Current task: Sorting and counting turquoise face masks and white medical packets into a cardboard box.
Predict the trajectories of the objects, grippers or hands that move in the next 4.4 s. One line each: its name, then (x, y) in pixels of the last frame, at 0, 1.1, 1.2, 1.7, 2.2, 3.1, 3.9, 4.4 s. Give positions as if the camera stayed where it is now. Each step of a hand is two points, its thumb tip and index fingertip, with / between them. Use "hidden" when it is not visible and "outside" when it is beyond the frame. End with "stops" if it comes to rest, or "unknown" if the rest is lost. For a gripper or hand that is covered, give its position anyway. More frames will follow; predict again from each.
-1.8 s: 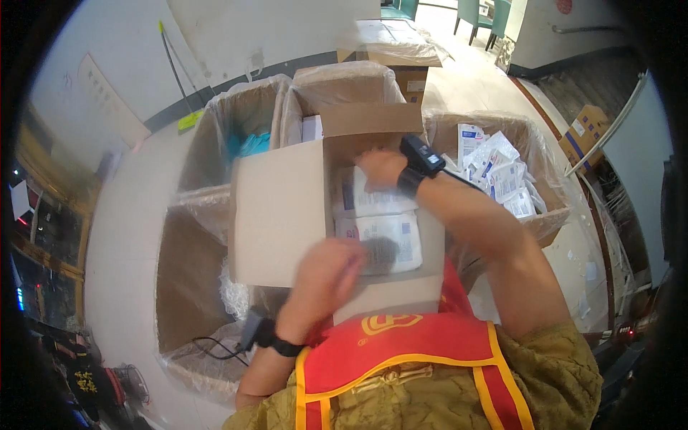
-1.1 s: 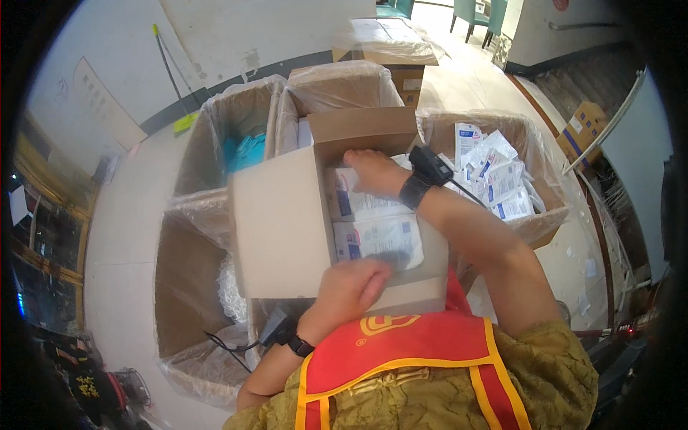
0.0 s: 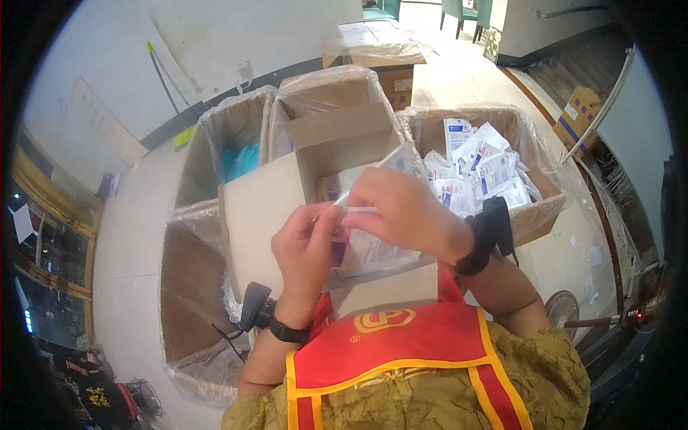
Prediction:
white medical packet: (363, 202) (359, 238) (360, 247) (380, 229) (366, 252) (373, 271) (473, 184) (473, 184)
turquoise face mask: hidden hidden hidden (378, 217) (370, 229) (354, 250) (366, 198) (348, 216)
left hand: (330, 210)/(333, 207) (333, 220)/(334, 219) (339, 222)/(339, 223) (298, 194)/(304, 205) (333, 256)/(338, 223) (339, 265)/(342, 247) (358, 215)/(343, 216) (307, 202)/(323, 201)
right hand: (353, 222)/(364, 209) (358, 225)/(358, 204) (355, 230)/(355, 210) (346, 295)/(345, 288) (389, 238)/(387, 233) (425, 251)/(431, 235) (393, 192)/(390, 161) (383, 214)/(385, 200)

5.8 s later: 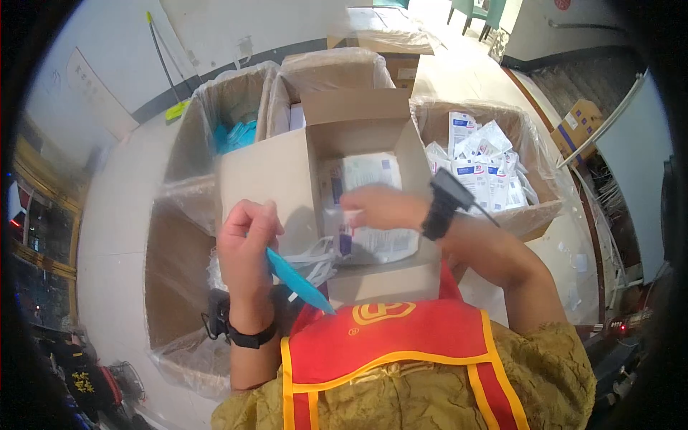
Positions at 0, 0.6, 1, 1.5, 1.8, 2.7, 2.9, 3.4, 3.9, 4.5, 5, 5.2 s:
turquoise face mask: (299, 282) (355, 264) (361, 275) (356, 273) (356, 274) (372, 271) (372, 269) (365, 258) (368, 261) (372, 271) (367, 275) (369, 266)
white medical packet: (374, 239) (373, 181) (380, 205) (382, 225) (383, 238) (364, 195) (362, 192) (383, 214) (385, 216) (381, 240) (351, 196) (359, 189)
left hand: (265, 203)/(267, 220) (361, 205)/(357, 186) (366, 212)/(347, 180) (363, 218)/(355, 211) (367, 217)/(358, 216) (363, 201)/(364, 203) (362, 197)/(364, 199) (354, 189)/(341, 189) (360, 205)/(347, 203) (361, 208)/(361, 211) (349, 208)/(352, 207) (356, 198)/(358, 198)
right hand: (355, 221)/(353, 211) (415, 171)/(424, 140) (399, 211)/(397, 193) (389, 217)/(393, 207) (379, 225)/(379, 215) (391, 232)/(389, 221) (392, 233)/(390, 223) (393, 197)/(391, 193) (392, 196)/(399, 192) (370, 223)/(375, 215) (376, 233)/(373, 222) (382, 235)/(381, 228)

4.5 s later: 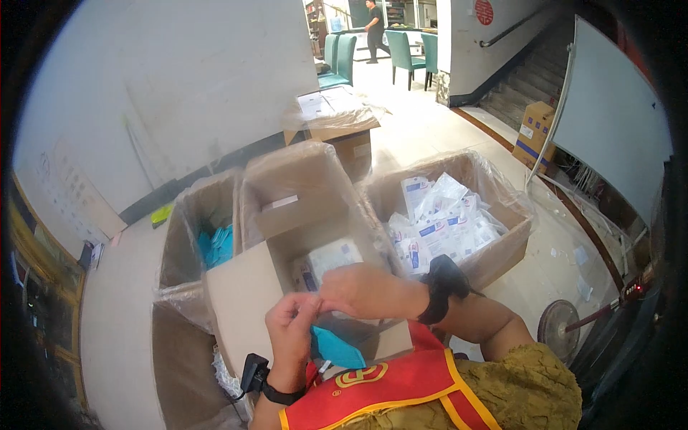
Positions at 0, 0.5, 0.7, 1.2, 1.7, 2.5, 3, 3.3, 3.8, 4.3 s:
turquoise face mask: (338, 348) (335, 352) (336, 345) (315, 349) (315, 334) (314, 354) (320, 350) (290, 342) (291, 359) (305, 352)
white medical packet: (349, 320) (313, 291) (318, 284) (342, 300) (316, 265) (345, 315) (344, 327) (315, 314) (332, 323) (342, 321)
left hand: (317, 300)/(318, 303) (308, 302)/(310, 301) (312, 293)/(315, 292) (312, 297)/(298, 278) (287, 284)/(275, 266) (310, 306)/(303, 301) (305, 301)/(303, 307) (268, 285)/(270, 293) (296, 316)/(291, 291) (304, 308)/(297, 305)
right hand: (327, 311)/(331, 303) (330, 318)/(326, 310) (335, 319)/(334, 313) (338, 298)/(345, 290) (345, 261)/(339, 206) (337, 306)/(321, 292) (322, 313)/(324, 307) (331, 338)/(329, 334) (340, 308)/(337, 303) (332, 302)/(325, 292)

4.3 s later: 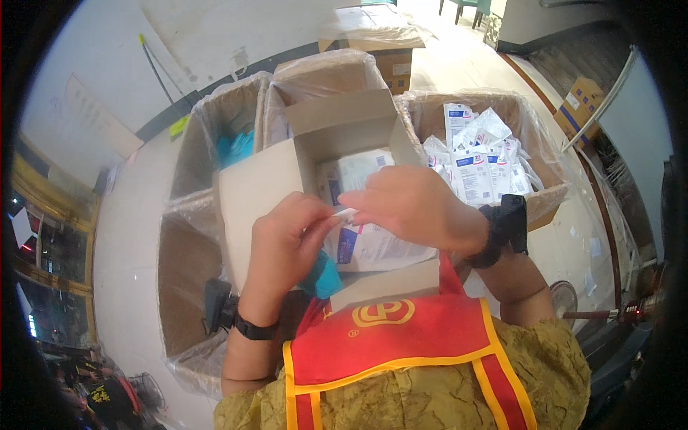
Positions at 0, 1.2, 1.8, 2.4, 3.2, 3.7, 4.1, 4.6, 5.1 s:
turquoise face mask: (324, 276) (309, 301) (318, 284) (326, 270) (302, 291) (334, 296) (332, 292) (287, 275) (302, 306)
white medical packet: (374, 243) (373, 249) (368, 218) (361, 208) (362, 221) (373, 246) (348, 240) (348, 245) (378, 254)
turquoise face mask: hidden hidden hidden (360, 189) (361, 202) (359, 211) (357, 219) (355, 229) (355, 232)
left hand: (330, 221)/(322, 216) (320, 244)/(322, 235) (325, 228)/(319, 226) (314, 219)/(306, 209) (302, 226)/(299, 196) (344, 237)/(346, 238) (335, 221)/(334, 229) (287, 202)/(283, 200) (342, 252)/(347, 223)
right hand: (367, 218)/(360, 204) (385, 219)/(377, 208) (380, 201)/(375, 174) (406, 203)/(405, 191) (408, 216)/(411, 208) (378, 241)/(379, 230) (366, 244)/(358, 236) (392, 242)/(396, 236) (379, 223)/(383, 216)

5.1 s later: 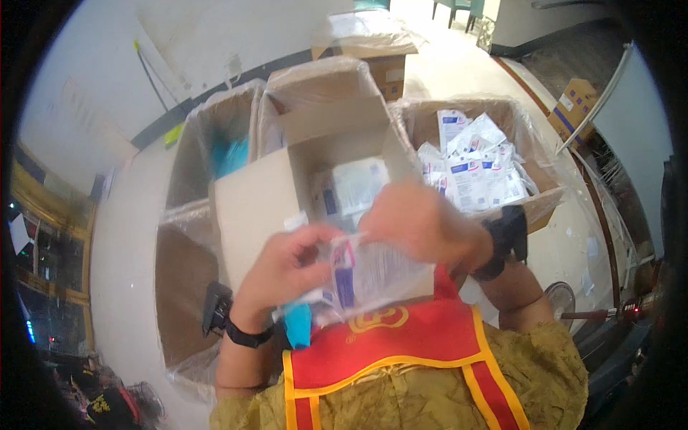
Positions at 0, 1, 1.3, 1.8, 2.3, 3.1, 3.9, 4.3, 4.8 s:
turquoise face mask: (298, 324) (300, 335) (296, 305) (306, 277) (325, 303) (299, 246) (305, 245) (318, 283) (280, 270)
white medical packet: (371, 274) (361, 270) (395, 229) (491, 148) (486, 157) stops
turquoise face mask: (348, 250) (348, 254) (312, 207) (311, 184) (344, 222) (342, 167) (327, 231) (337, 273) (292, 260)
left hand: (336, 270)/(340, 241) (325, 282)/(318, 265) (294, 239)/(291, 232) (294, 206)/(284, 203) (314, 220)/(315, 224) (234, 161)/(262, 166) (270, 196)/(286, 204) (292, 244)/(309, 247) (232, 221)/(253, 238)
right hand: (372, 241)/(376, 235) (421, 239)/(420, 230) (467, 202)/(465, 200) (513, 165)/(521, 153) (375, 205)/(368, 181) (380, 195)/(379, 181) (348, 239)/(333, 185) (355, 279)/(347, 248) (321, 290)/(302, 236)

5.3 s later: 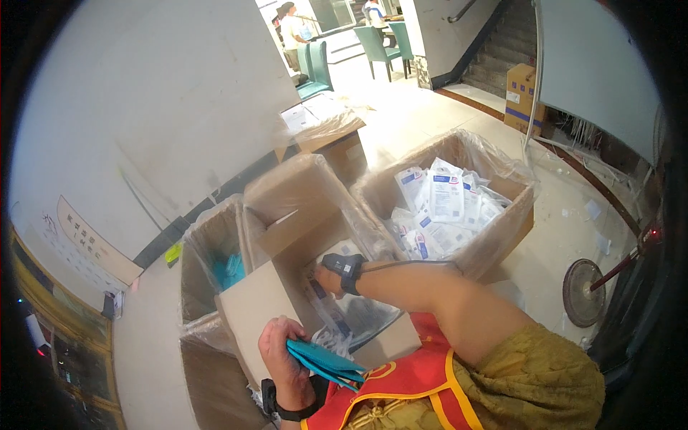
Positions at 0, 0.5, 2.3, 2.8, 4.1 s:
turquoise face mask: (323, 367) (331, 365) (323, 362) (329, 359) (333, 357)
white medical packet: (331, 274) (328, 288) (347, 321) (351, 309) (348, 311)
left hand: (279, 318)/(289, 334) (297, 316)/(305, 331) (301, 315)/(305, 316) (302, 313)/(307, 315) (319, 316)/(320, 317)
right hand: (342, 292)/(328, 283) (340, 285)/(332, 273) (327, 307)/(329, 302) (326, 320)/(318, 314) (336, 321)/(341, 309)

